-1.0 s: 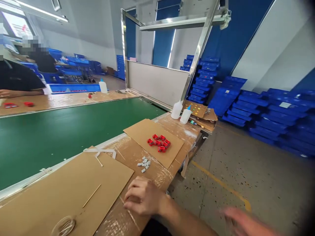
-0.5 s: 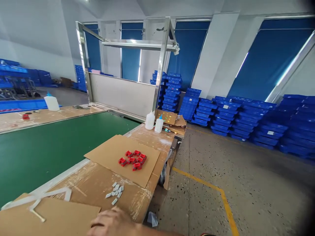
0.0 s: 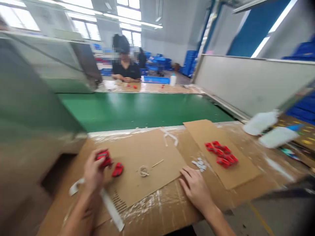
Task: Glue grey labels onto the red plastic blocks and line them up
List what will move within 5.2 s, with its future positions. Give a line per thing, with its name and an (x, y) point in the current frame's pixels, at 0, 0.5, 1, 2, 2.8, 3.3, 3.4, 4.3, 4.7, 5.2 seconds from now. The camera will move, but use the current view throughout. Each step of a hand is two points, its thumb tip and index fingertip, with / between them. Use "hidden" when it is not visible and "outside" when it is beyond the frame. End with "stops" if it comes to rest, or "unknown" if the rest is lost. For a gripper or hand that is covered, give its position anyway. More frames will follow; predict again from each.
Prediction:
red plastic block: hidden (118, 160) (124, 158) (131, 163) (134, 165) (133, 165) (134, 165) (122, 162) (121, 157) (136, 155)
wooden glue swab: (145, 173) (145, 173) (144, 168) (144, 160) (142, 164) (141, 164) (140, 166) (142, 173) stops
small grey label: hidden hidden hidden hidden hidden hidden hidden hidden (192, 160) (143, 158)
right hand: (182, 178)/(178, 171) (149, 177)/(146, 178) (146, 165)/(146, 167) (150, 156)/(152, 156) (146, 160)/(148, 161) (146, 161)/(147, 163) (145, 162)/(147, 164) (180, 147)/(177, 144) (194, 160)/(191, 162) (144, 158)/(142, 155)

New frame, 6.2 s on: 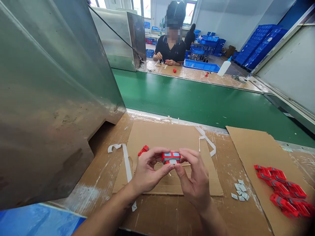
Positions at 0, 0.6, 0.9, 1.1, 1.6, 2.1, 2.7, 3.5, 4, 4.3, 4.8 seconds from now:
red plastic block: (171, 158) (170, 162) (171, 163) (168, 162) (173, 168) (172, 167) (173, 167) (168, 157) (169, 154) (163, 158) (168, 164)
left hand: (173, 167)/(170, 152) (175, 173)/(172, 156) (177, 175)/(173, 159) (173, 170)/(172, 160) (177, 184)/(174, 168) (175, 184)/(173, 162) (178, 181)/(175, 162) (174, 166)/(172, 149) (171, 162)/(171, 149) (166, 164)/(164, 152) (175, 173)/(170, 155)
right hand: (177, 165)/(175, 155) (178, 165)/(173, 162) (181, 166)/(175, 166) (176, 166)/(172, 164) (178, 171)/(174, 170) (180, 169)/(175, 173) (179, 170)/(177, 173) (180, 161)/(174, 161) (180, 157)/(172, 157) (179, 163)/(171, 160) (181, 167)/(176, 164)

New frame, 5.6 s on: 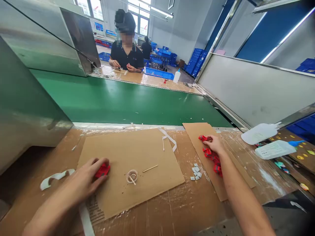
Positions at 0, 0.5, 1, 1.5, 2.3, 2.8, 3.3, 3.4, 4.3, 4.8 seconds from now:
red plastic block: (102, 170) (105, 159) (107, 158) (98, 154) (95, 155) (129, 170) (130, 170) (130, 169) (116, 162) (117, 162)
wooden glue swab: (132, 180) (132, 180) (128, 177) (133, 174) (134, 173) (141, 169) (138, 170) (139, 170) (133, 178) (134, 178)
left hand: (109, 172)/(108, 168) (109, 159)/(109, 157) (115, 163)/(111, 154) (101, 151)/(100, 153) (106, 154)/(103, 146) (135, 173)/(134, 166) (133, 174)/(135, 166) (133, 174)/(134, 167) (122, 165)/(121, 157) (122, 166)/(118, 156)
right hand: (203, 136)/(206, 138) (140, 188)/(135, 181) (132, 175)/(127, 180) (135, 171)/(136, 174) (139, 168)/(141, 169) (148, 165)/(152, 166) (143, 167)/(147, 168) (144, 167)/(147, 168) (140, 179)/(137, 177) (197, 164)/(194, 165)

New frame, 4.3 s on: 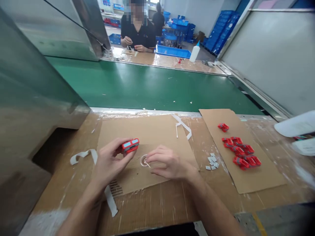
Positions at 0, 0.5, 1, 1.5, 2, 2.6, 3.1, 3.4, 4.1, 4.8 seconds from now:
red plastic block: (130, 146) (131, 147) (137, 147) (142, 145) (142, 149) (138, 150) (141, 160) (141, 158) (140, 160) (141, 161)
small grey label: hidden hidden (160, 145) (146, 150) (144, 153) (140, 151) hidden hidden hidden hidden
left hand: (136, 150)/(135, 142) (136, 151)/(132, 141) (143, 153)/(140, 139) (141, 155)/(142, 140) (145, 158)/(143, 143) (142, 157)/(141, 144) (148, 171)/(145, 149) (150, 168)/(146, 147) (148, 173)/(147, 150) (148, 172)/(147, 148)
right hand: (154, 165)/(151, 163) (216, 154)/(211, 155) (162, 148)/(160, 146) (146, 150)/(148, 150) (145, 153)/(151, 139) (145, 158)/(142, 149) (145, 160)/(143, 158) (148, 157)/(143, 158) (151, 161)/(145, 165) (152, 158)/(146, 163)

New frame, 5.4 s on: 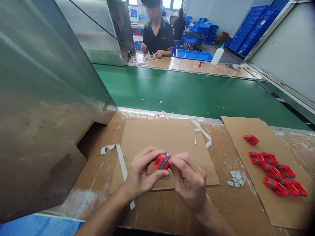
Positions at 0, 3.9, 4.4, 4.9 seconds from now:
red plastic block: (162, 162) hidden hidden (279, 155)

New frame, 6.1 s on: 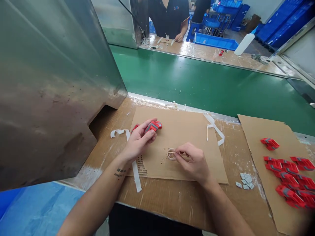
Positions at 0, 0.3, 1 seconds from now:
wooden glue swab: (174, 152) (188, 150) (178, 152)
red plastic block: (153, 127) (158, 135) (170, 147)
left hand: (155, 131)/(157, 121) (164, 141)/(161, 132) (172, 151)/(173, 145)
right hand: (176, 152)/(175, 156) (196, 150)/(198, 152) (186, 153)/(190, 154)

